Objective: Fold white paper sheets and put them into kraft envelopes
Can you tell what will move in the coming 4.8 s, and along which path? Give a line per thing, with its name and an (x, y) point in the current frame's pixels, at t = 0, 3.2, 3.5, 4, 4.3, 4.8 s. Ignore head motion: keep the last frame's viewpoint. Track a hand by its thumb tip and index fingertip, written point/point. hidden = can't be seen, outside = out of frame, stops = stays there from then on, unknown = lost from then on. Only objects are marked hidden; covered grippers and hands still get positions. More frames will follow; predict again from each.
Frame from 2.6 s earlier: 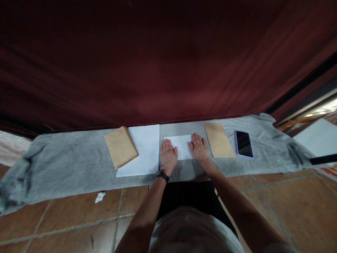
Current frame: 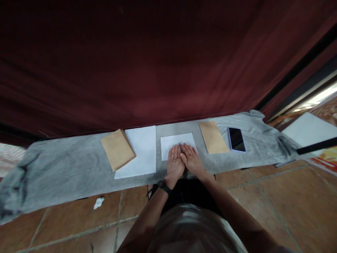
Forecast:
left hand: (179, 158)/(178, 148) (169, 158)/(163, 147) (167, 163)/(164, 155) (183, 169)/(182, 159) (182, 170)/(181, 159) (178, 168)/(169, 158)
right hand: (183, 156)/(182, 147) (194, 157)/(192, 159) (195, 163)/(190, 161) (186, 171)/(182, 161) (187, 172)/(185, 161) (193, 169)/(194, 159)

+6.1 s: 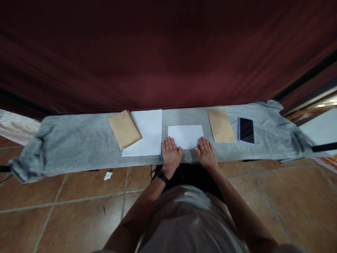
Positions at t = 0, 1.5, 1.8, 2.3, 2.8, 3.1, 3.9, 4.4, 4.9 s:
folded white paper sheet: (186, 137) (186, 136) (185, 136) (185, 136) (185, 136) (185, 136) (188, 129) (185, 139) (185, 142)
left hand: (178, 149)/(173, 139) (184, 141)/(183, 131) (183, 139)/(179, 130) (182, 138)/(179, 128) (180, 134)/(177, 126) (176, 138)/(171, 129) (173, 140)/(168, 131) (168, 147)/(168, 138) (196, 146)/(198, 139)
right hand: (196, 149)/(199, 140) (189, 139)/(190, 131) (187, 138)/(189, 130) (191, 134)/(193, 128) (189, 132)/(191, 126) (198, 133)/(203, 126) (204, 131)/(201, 132) (193, 153)/(188, 151) (194, 162)/(187, 156)

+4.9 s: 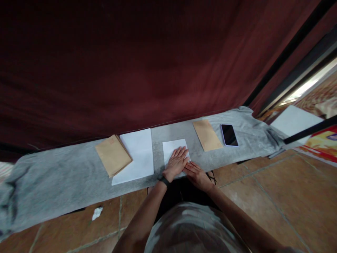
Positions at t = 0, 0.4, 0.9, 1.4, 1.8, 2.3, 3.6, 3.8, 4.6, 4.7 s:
left hand: (188, 158)/(188, 151) (170, 157)/(170, 151) (169, 171)/(172, 170) (167, 162)/(167, 164) (166, 156)/(166, 158) (166, 151)/(164, 155) (165, 149)/(162, 149) (181, 154)/(178, 147) (177, 155)/(169, 147) (177, 155)/(169, 147)
right hand: (188, 176)/(181, 170) (191, 174)/(184, 168) (190, 168)/(187, 166) (189, 157)/(189, 159) (188, 154)/(189, 153) (187, 149)/(189, 148) (178, 158)/(176, 150) (179, 160)/(176, 151) (183, 152)/(184, 143) (180, 155)/(180, 147)

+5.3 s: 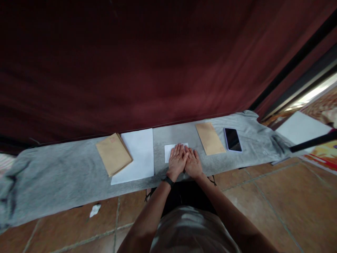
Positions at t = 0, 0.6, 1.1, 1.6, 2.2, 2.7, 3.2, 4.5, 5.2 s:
left hand: (186, 154)/(184, 146) (172, 157)/(170, 147) (173, 157)/(170, 147) (173, 156)/(170, 147) (178, 164)/(176, 154) (172, 166)/(168, 157) (168, 157)/(166, 152) (170, 161)/(165, 149) (167, 159)/(169, 149)
right hand: (184, 161)/(182, 151) (175, 156)/(175, 148) (177, 156)/(178, 147) (184, 156)/(186, 146) (184, 156)/(186, 147) (184, 156)/(186, 146) (184, 156)/(186, 147) (194, 155)/(193, 150) (187, 162)/(185, 153)

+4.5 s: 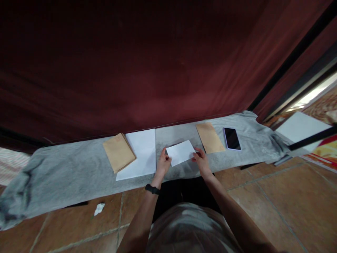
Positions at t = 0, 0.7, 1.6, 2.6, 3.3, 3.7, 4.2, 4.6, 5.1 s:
left hand: (171, 159)/(166, 148) (168, 157)/(170, 148) (181, 166)/(175, 156) (176, 167)/(173, 157) (190, 156)/(184, 147) (181, 156)/(174, 148) (178, 158)/(172, 149) (179, 158)/(172, 149) (180, 158)/(176, 149)
right hand: (194, 153)/(193, 149) (187, 159)/(186, 151) (185, 163)/(183, 154) (182, 157)/(183, 148) (188, 159)/(186, 148) (186, 157)/(186, 148) (182, 158)/(183, 149) (182, 162)/(182, 152) (187, 162)/(188, 152)

